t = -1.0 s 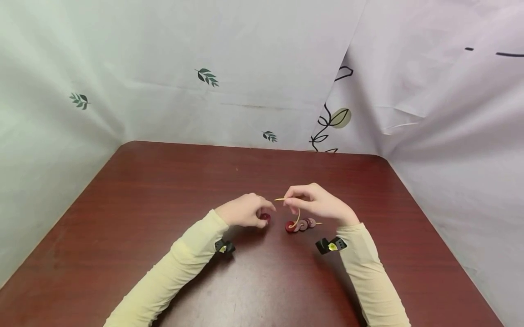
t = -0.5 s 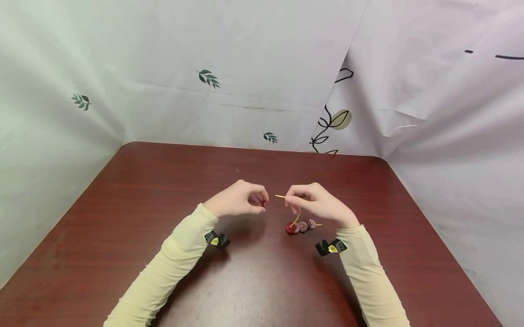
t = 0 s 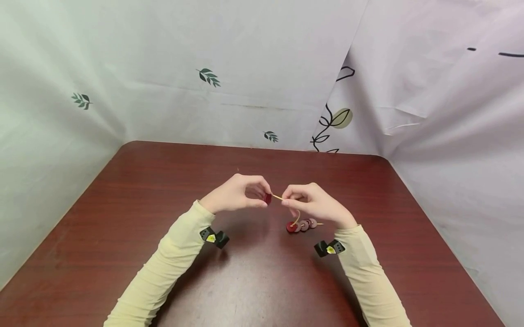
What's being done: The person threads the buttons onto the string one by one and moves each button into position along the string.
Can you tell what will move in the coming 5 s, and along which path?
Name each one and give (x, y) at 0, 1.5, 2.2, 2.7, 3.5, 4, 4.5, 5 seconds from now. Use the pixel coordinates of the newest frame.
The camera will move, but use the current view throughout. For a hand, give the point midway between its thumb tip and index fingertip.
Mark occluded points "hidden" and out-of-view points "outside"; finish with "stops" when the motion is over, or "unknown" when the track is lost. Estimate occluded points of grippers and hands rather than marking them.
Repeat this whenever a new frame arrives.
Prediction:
right hand: (280, 208) (276, 210) (275, 211) (275, 213) (274, 215) (274, 212) (272, 210) (270, 205)

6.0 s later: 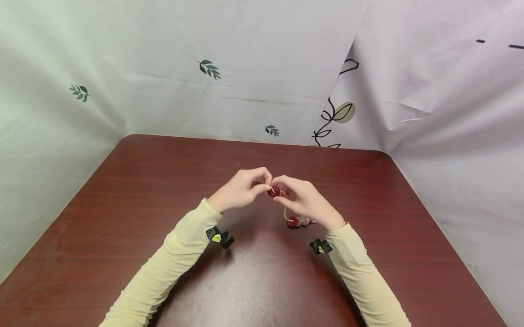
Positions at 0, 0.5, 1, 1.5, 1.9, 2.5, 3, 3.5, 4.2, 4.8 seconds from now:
dark red button: (274, 192) (276, 191) (276, 189) (276, 194) (276, 201) (280, 207) (282, 217) stops
yellow string with red and pink buttons: (296, 221) (296, 221) (296, 221) (296, 221) (296, 222) (294, 223) (275, 210) (275, 210) (276, 211) (295, 220)
left hand: (265, 188) (265, 185) (262, 180) (261, 177) (263, 183) (263, 187) stops
right hand: (269, 194) (270, 195) (270, 194) (270, 201) (271, 206) (274, 215) (278, 224) (282, 226) (284, 225) (289, 213)

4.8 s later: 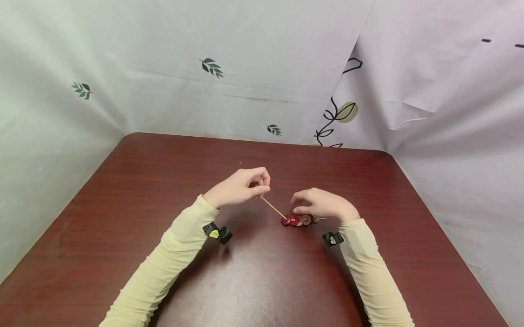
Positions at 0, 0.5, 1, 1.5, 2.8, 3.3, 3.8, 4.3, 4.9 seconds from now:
dark red button: (286, 221) (286, 221) (286, 221) (285, 221) (302, 204) (297, 206) (271, 199) (268, 195) (260, 196)
yellow string with red and pink buttons: (297, 220) (298, 220) (298, 220) (298, 220) (306, 200) (301, 203) (280, 195) (281, 199) (268, 196)
left hand: (264, 190) (263, 191) (262, 191) (252, 191) (240, 178) (240, 181) (240, 181) (239, 180) (238, 175)
right hand: (291, 212) (327, 220) (328, 220) (325, 210) (328, 178) (326, 170) (330, 166) (328, 166) (330, 173)

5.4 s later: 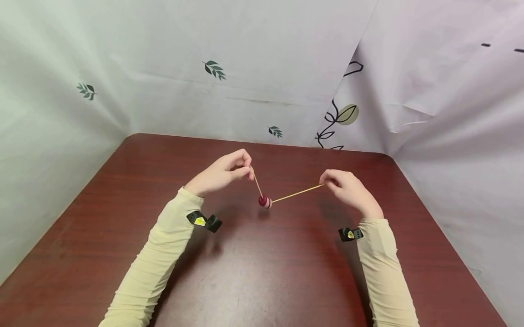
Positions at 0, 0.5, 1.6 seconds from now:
dark red button: (262, 201) (264, 203) (275, 201)
yellow string with red and pink buttons: (269, 203) (270, 205) (281, 201)
left hand: (245, 170) (247, 169) (225, 187)
right hand: (323, 184) (316, 190) (327, 194)

